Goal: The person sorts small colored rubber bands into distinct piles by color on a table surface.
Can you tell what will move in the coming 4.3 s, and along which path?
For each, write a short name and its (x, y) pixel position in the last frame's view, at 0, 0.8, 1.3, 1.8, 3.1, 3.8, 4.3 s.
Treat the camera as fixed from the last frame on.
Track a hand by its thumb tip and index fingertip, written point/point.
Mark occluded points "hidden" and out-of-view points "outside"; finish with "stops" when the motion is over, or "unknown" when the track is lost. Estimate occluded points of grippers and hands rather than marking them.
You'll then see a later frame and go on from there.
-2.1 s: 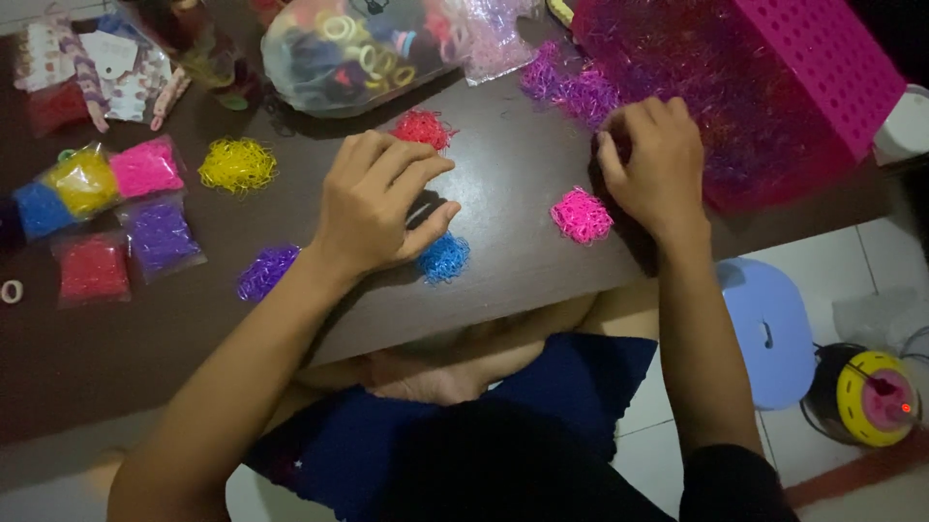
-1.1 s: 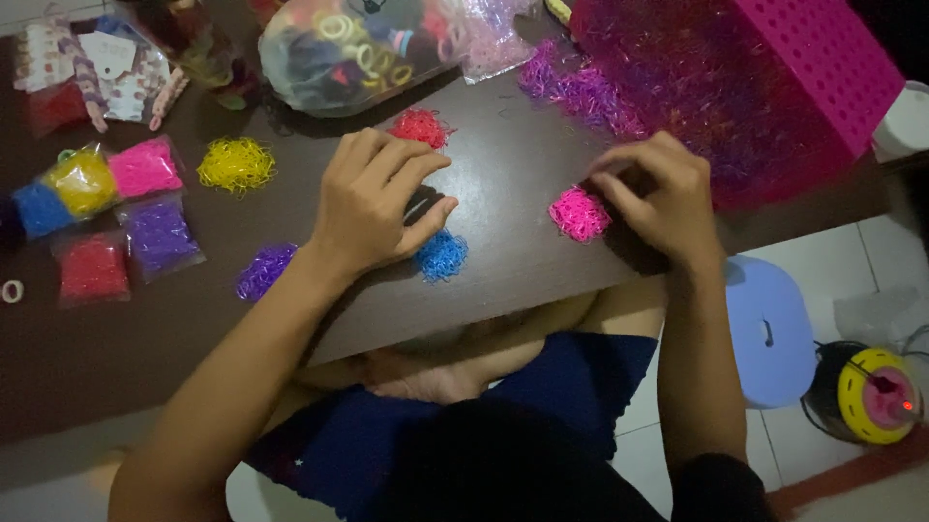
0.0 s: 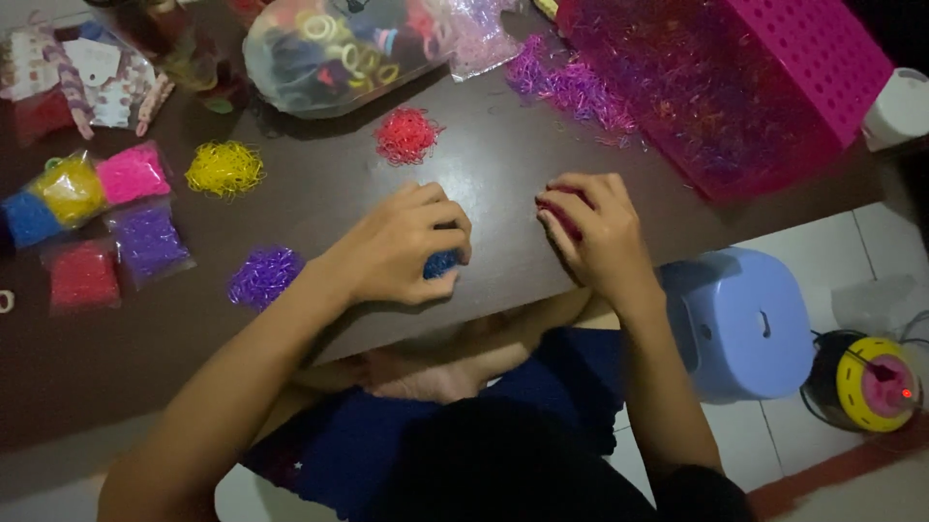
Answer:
small pink rubber band: hidden hidden (599, 116) (512, 209) hidden hidden hidden
small purple rubber band: hidden hidden hidden hidden (582, 135) (458, 272) (297, 259)
left hand: (461, 276)/(461, 257) (452, 245)/(457, 217) (449, 235)/(452, 207) (371, 237)/(361, 187) (469, 285)/(458, 235) (457, 283)/(458, 265) (302, 256)/(302, 258)
right hand: (540, 210)/(542, 200) (604, 119)/(604, 105) (608, 118)/(613, 109) (516, 209)/(519, 201) (591, 141)/(596, 136) (462, 273)/(463, 269) (461, 276)/(469, 278)

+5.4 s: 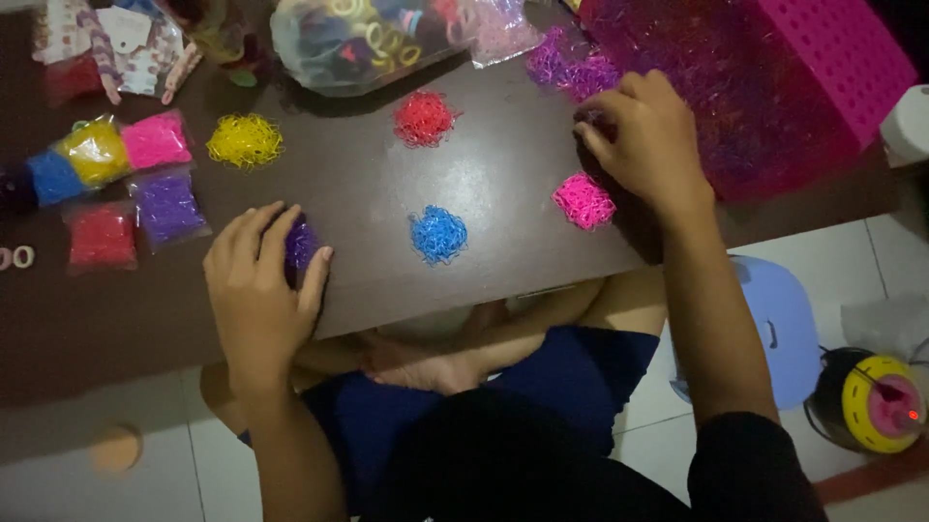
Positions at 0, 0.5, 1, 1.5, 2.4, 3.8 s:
small yellow rubber band: (579, 122) (558, 148) (473, 248) (243, 132) hidden hidden
small yellow rubber band: hidden hidden hidden hidden (573, 98) (538, 111)
left hand: (325, 250)/(294, 211) (447, 253)/(440, 230) (465, 248)/(470, 238) (227, 144)/(233, 122) (386, 217)/(381, 181) (534, 118)/(525, 112)
right hand: (588, 129)/(589, 113) (563, 153)/(558, 153) (481, 248)/(482, 238) (476, 253)/(473, 233) (586, 104)/(578, 88) (547, 122)/(543, 103)

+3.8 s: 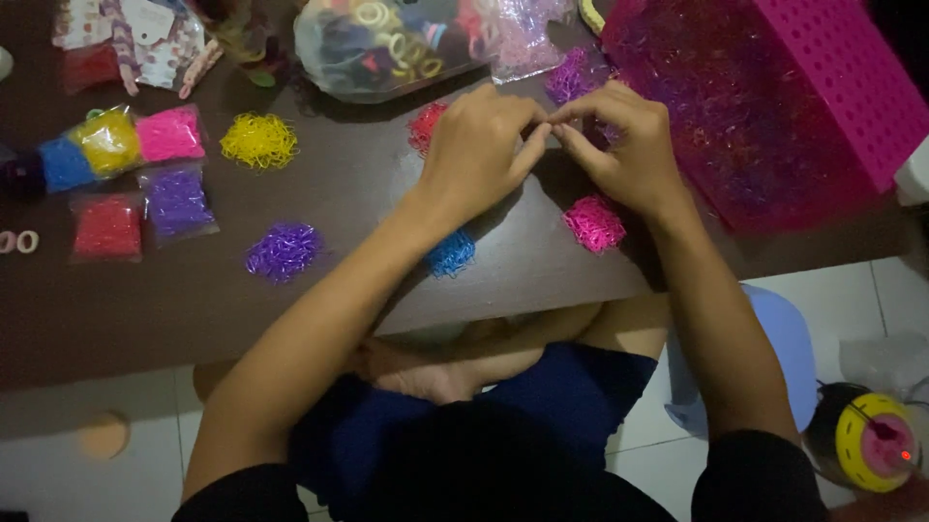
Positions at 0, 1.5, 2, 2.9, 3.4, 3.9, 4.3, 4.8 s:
small yellow rubber band: (550, 123) (298, 135) hidden hidden hidden hidden hidden hidden
left hand: (546, 130)/(538, 124) (297, 135)/(287, 111) (461, 162)/(456, 131) (521, 367)/(523, 360) (518, 351)/(532, 336) (512, 362)/(523, 351) stops
right hand: (558, 135)/(556, 116) (624, 103)/(618, 80) (610, 108)/(612, 88) (629, 106)/(627, 92) (606, 112)/(600, 103) (587, 98)/(596, 92) (595, 105)/(594, 100) (594, 117)/(589, 104)

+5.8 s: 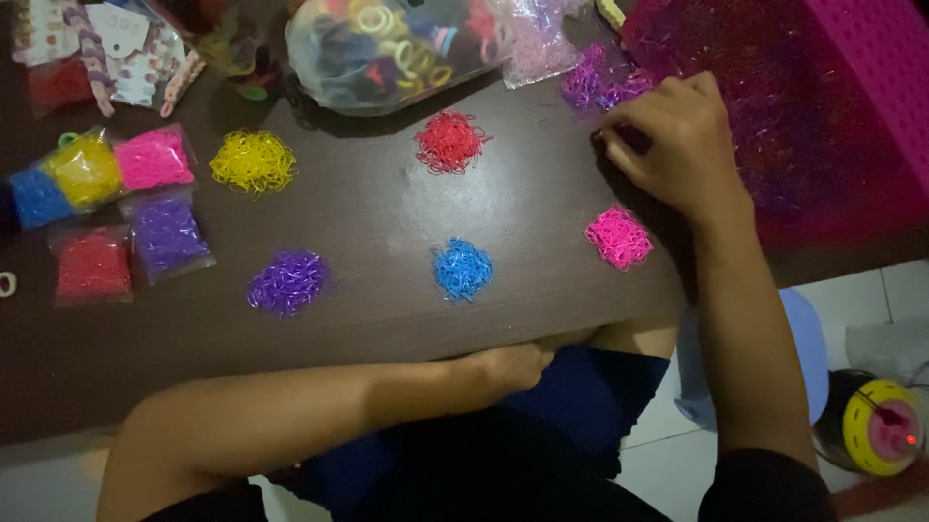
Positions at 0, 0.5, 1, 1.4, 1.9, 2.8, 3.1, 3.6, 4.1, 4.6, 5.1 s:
small pink rubber band: (597, 133) (597, 138) (599, 142) (593, 134) (595, 160) hidden hidden hidden hidden hidden hidden
small blue rubber band: hidden hidden hidden hidden hidden hidden hidden (667, 169) (670, 166) (510, 297) (480, 310)
left hand: (512, 374)/(529, 359) (520, 373)/(535, 359) (523, 373)/(537, 358) (523, 373)/(536, 360) (515, 370)/(530, 353) (518, 360)/(513, 360) (520, 369)/(529, 358) (487, 388)/(536, 348) (596, 422)/(580, 422) (469, 325)/(461, 295) (469, 305)/(475, 305)
right hand: (613, 132)/(606, 124) (609, 136)/(608, 129) (614, 144)/(612, 134) (614, 136)/(605, 129) (608, 159)/(607, 156) (583, 242)/(586, 223) (630, 217)/(637, 201) (673, 181)/(684, 163) (677, 179)/(685, 160) (517, 293)/(517, 297) (486, 306)/(485, 306)

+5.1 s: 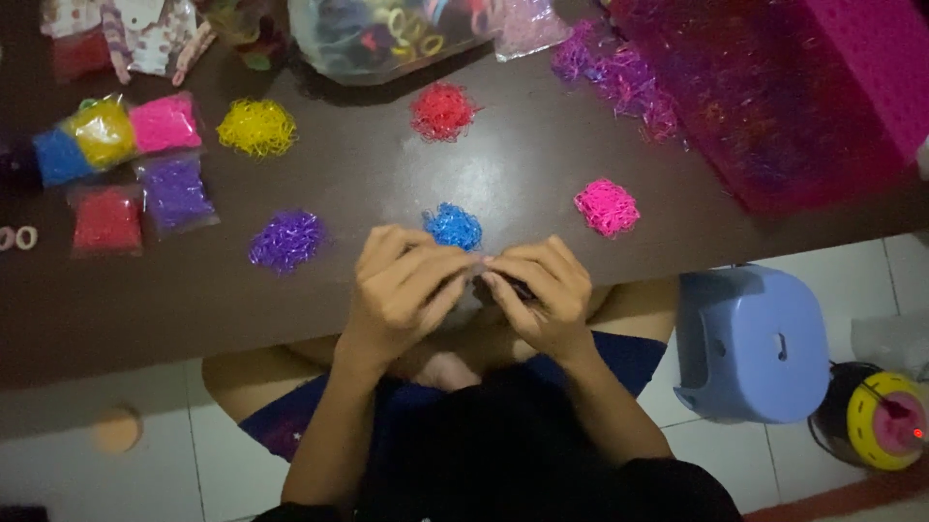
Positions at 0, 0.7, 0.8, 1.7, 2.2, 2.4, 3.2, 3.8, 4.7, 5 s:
small purple rubber band: hidden hidden hidden hidden (622, 118) (538, 206) (290, 222) hidden hidden hidden
left hand: (471, 258)/(476, 257) (473, 234)/(470, 213) (474, 234)/(472, 215) (470, 241)/(467, 216) (469, 245)/(464, 219) (495, 254)/(489, 222) (287, 219)/(284, 230) (427, 224)/(409, 197) (447, 238)/(418, 183) (448, 239)/(418, 187)
right hand: (488, 263)/(487, 264) (632, 147)/(646, 134) (624, 137)/(634, 125) (627, 118)/(638, 117) (630, 119)/(632, 121) (534, 198)/(545, 206) (532, 244)/(536, 251) (692, 170)/(707, 143) (708, 122)/(727, 110) (704, 113)/(729, 115)

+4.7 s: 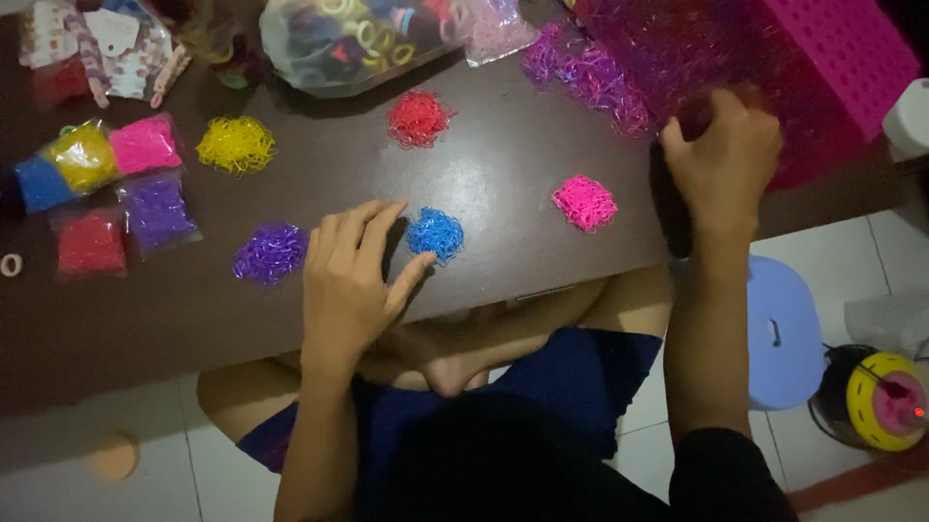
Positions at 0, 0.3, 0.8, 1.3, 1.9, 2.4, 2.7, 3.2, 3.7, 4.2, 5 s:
small yellow rubber band: hidden hidden (687, 107) (627, 150) (486, 271) (239, 146) hidden hidden hidden hidden hidden
small red rubber band: hidden hidden hidden hidden hidden hidden hidden hidden (574, 93) (486, 221) hidden
left hand: (431, 250)/(399, 199) (433, 252)/(399, 202) (432, 252)/(399, 201) (438, 252)/(411, 215) (484, 274)/(484, 270) (241, 153)/(220, 121) (407, 241)/(390, 196) (467, 263)/(437, 198) (467, 263)/(436, 198) (487, 232)/(489, 214) (445, 185)/(440, 150)
right hand: (682, 122)/(699, 110) (677, 113)/(702, 114) (695, 111)/(701, 107) (639, 143)/(637, 146) (489, 268)/(488, 269) (489, 282)/(493, 273) (495, 286)/(498, 280) (607, 123)/(598, 91) (583, 93)/(588, 85) (496, 218)/(492, 209) (592, 111)/(592, 98)

